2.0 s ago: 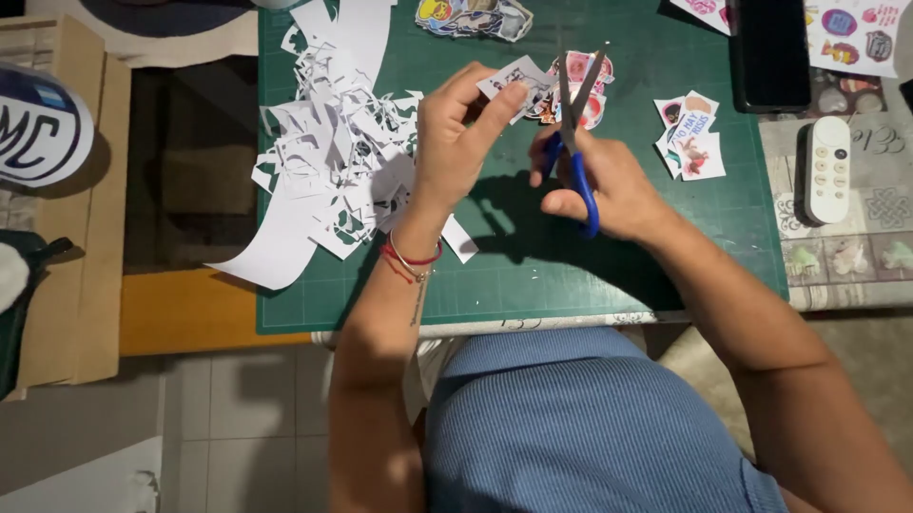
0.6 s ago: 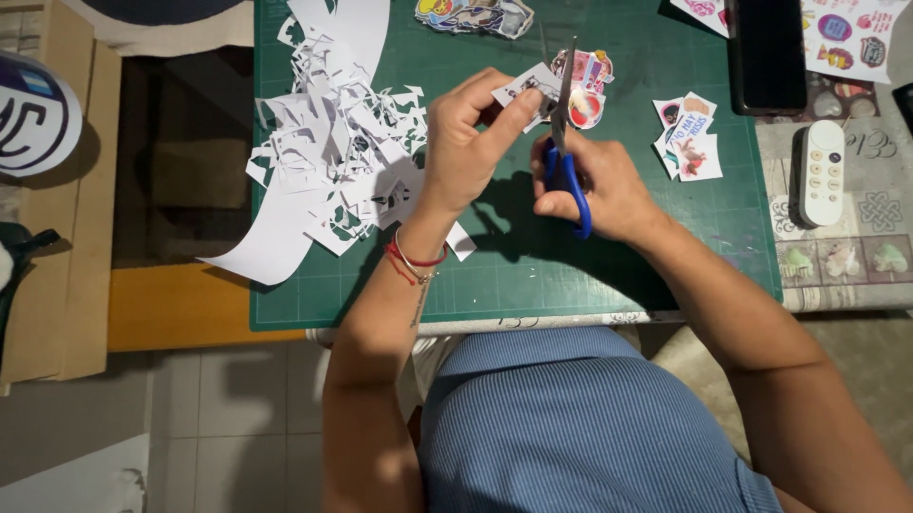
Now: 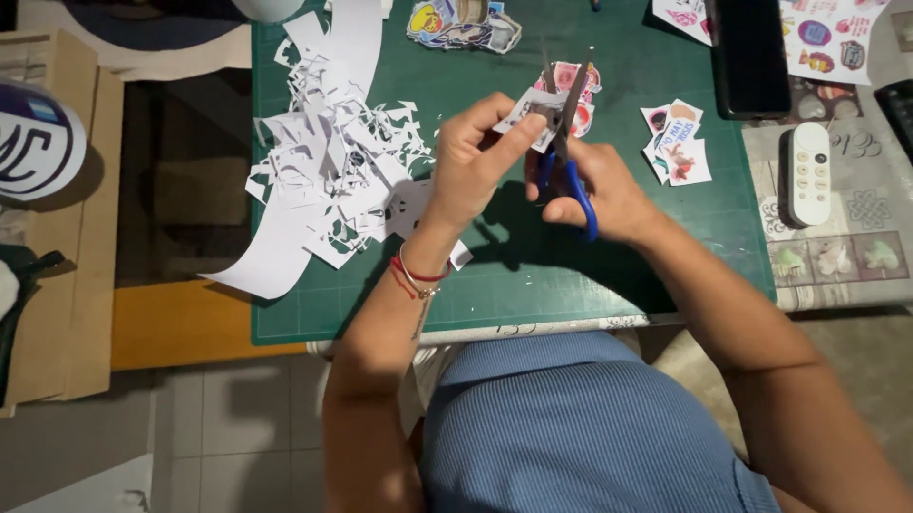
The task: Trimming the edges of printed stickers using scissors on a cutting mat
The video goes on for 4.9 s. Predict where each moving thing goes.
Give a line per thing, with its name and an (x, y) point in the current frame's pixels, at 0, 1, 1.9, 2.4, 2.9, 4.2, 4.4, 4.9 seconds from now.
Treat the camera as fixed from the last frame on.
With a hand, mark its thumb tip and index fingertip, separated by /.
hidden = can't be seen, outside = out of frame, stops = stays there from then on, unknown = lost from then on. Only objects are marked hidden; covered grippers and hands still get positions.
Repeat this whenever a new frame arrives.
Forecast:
blue-handled scissors: (561, 151) (562, 146) (549, 148) (537, 157) stops
black-and-white printed sticker: (532, 117) (533, 120) (498, 107) (498, 96) (501, 97) (506, 99) (507, 96) (519, 95)
left hand: (538, 121)/(531, 143) (532, 119)/(525, 151) (508, 109)/(502, 114) (497, 99)/(477, 140) (499, 98)/(475, 142) (502, 106)/(500, 130) (505, 110)/(494, 135) (512, 109)/(488, 144)
right hand: (547, 213)/(535, 183) (527, 215)/(540, 178) (530, 211)/(545, 187) (523, 222)/(530, 193) (526, 219)/(523, 188) (524, 209)/(527, 183) (524, 212)/(528, 184) (530, 216)/(520, 178)

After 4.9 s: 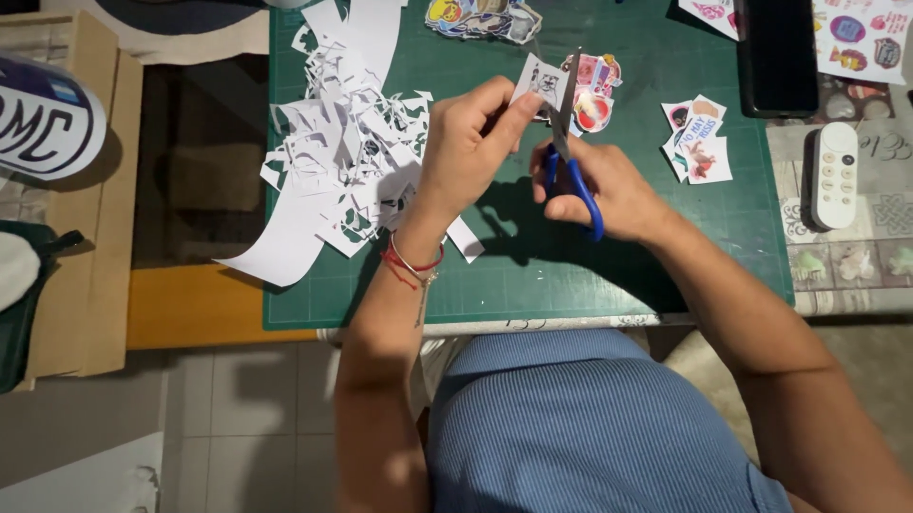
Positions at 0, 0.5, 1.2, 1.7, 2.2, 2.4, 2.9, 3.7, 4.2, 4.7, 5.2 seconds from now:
left hand: (535, 99)/(508, 136) (529, 101)/(496, 138) (536, 98)/(519, 141) (535, 98)/(520, 142) (526, 88)/(519, 145) (527, 88)/(522, 145) (533, 96)/(535, 141) (540, 107)/(530, 154) (540, 101)/(547, 145) (529, 97)/(514, 142) (538, 105)/(522, 146)
right hand: (548, 210)/(538, 171) (545, 211)/(546, 179) (536, 212)/(544, 171) (538, 212)/(544, 170) (537, 213)/(542, 172) (535, 213)/(542, 175) (539, 215)/(541, 169) (552, 213)/(550, 176) stops

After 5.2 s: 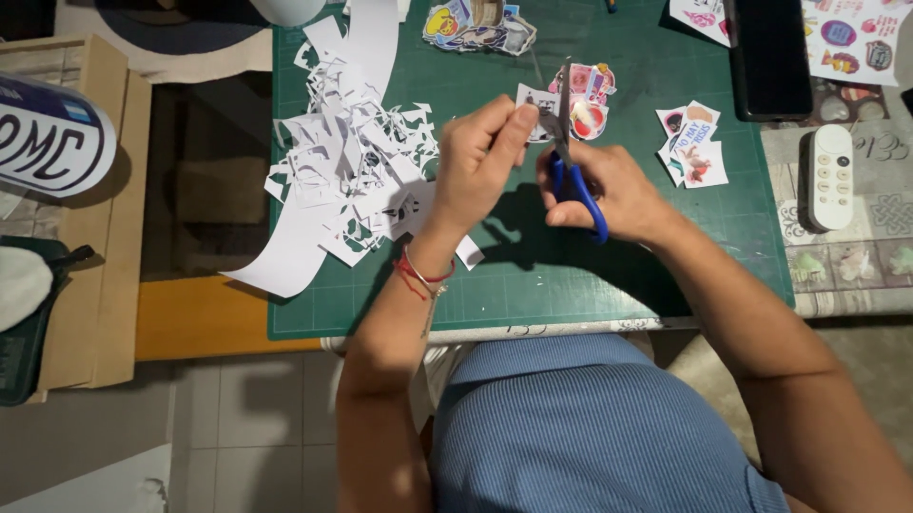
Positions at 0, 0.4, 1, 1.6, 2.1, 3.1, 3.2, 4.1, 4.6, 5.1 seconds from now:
left hand: (529, 116)/(515, 155) (530, 110)/(523, 161) (526, 107)/(509, 161) (537, 112)/(526, 165) (537, 118)/(532, 164) (541, 114)/(536, 147) (528, 107)/(535, 138) (522, 111)/(523, 129) (517, 107)/(514, 132) (516, 107)/(516, 132)

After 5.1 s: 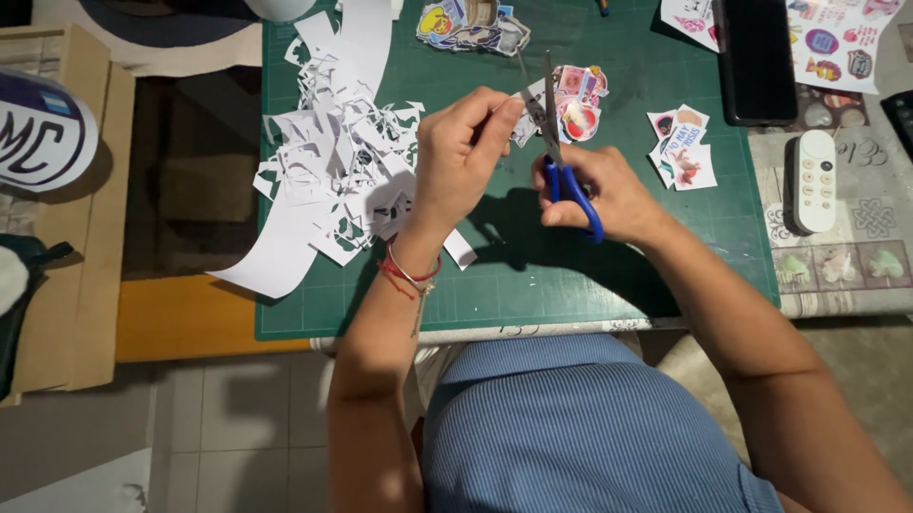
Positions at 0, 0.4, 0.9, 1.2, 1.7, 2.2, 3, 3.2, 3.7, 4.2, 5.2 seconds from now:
black-and-white printed sticker: (531, 111) (527, 114) (535, 118) (532, 116) (526, 107) (531, 116) (525, 114) (527, 114) (522, 120) (522, 120) (546, 128)
left hand: (514, 106)/(513, 131) (513, 105)/(508, 133) (522, 111)/(519, 137) (522, 115)/(521, 135) (509, 106)/(514, 125) (519, 113)/(518, 131) (516, 114)/(506, 138) (519, 114)/(508, 140) (514, 110)/(501, 134) (516, 110)/(505, 135) (559, 134)/(543, 172)
right hand: (538, 218)/(543, 190) (540, 223)/(548, 197) (546, 223)/(543, 194) (544, 221)/(548, 194) (538, 224)/(541, 189) (539, 227)/(536, 184) (544, 229)/(537, 193) (547, 222)/(534, 191) (540, 238)/(540, 205) (539, 238)/(535, 204) (555, 231)/(541, 186)

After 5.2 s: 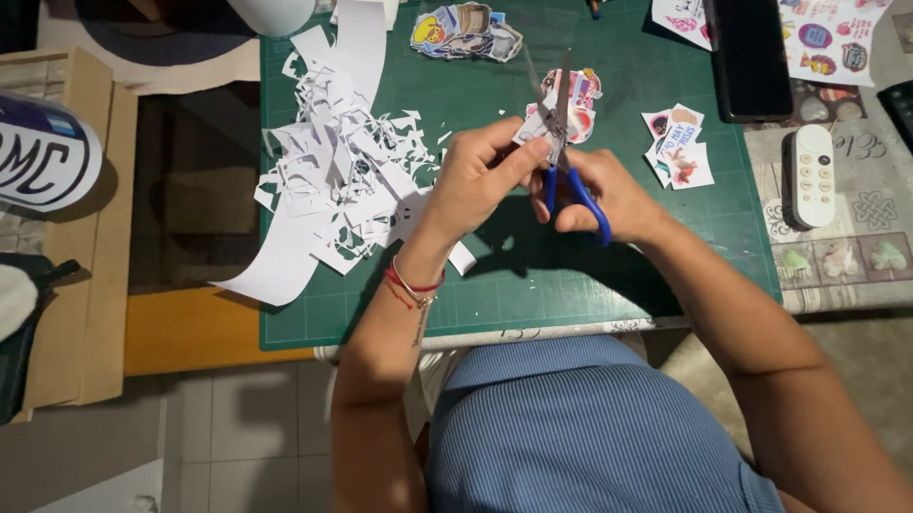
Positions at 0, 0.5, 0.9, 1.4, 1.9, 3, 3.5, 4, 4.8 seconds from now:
black-and-white printed sticker: (535, 135) (543, 129) (548, 132) (551, 136) (553, 137) (545, 135) (531, 138) (516, 137) (508, 97)
left hand: (548, 141)/(534, 178) (561, 147)/(540, 143) (532, 124)/(535, 131) (536, 126)/(535, 147) (536, 126)/(534, 150) (532, 127)/(530, 147) (515, 120)/(517, 134) (502, 112)/(507, 124) (497, 110)/(504, 140)
right hand: (548, 236)/(534, 191) (541, 236)/(532, 194) (536, 232)/(535, 194) (543, 234)/(546, 194) (541, 231)/(545, 200) (536, 228)/(548, 196) (536, 223)/(549, 195) (535, 221)/(549, 196) (533, 212)/(548, 186)

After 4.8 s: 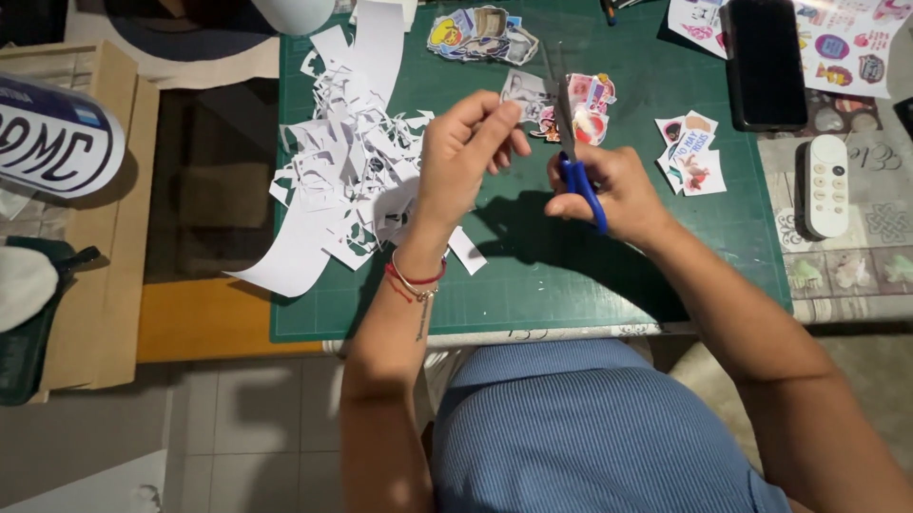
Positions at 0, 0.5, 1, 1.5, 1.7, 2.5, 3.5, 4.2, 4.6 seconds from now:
blue-handled scissors: (569, 150) (560, 157) (553, 165) (551, 167) (556, 166) (558, 166) (560, 161) stops
black-and-white printed sticker: (525, 97) (523, 108) (517, 106) (518, 104) (525, 109) (526, 115) (536, 120) (547, 132) (549, 139)
left hand: (514, 109)/(520, 139) (511, 113)/(510, 142) (502, 105)/(504, 129) (499, 103)/(502, 124) (512, 110)/(510, 132) (510, 111)/(508, 137) (522, 115)/(522, 139) (538, 129)/(533, 155) (540, 138)/(539, 156)
right hand: (545, 212)/(561, 187) (539, 216)/(546, 191) (540, 228)/(548, 202) (540, 231)/(550, 204) (542, 230)/(544, 202) (548, 230)/(551, 203) stops

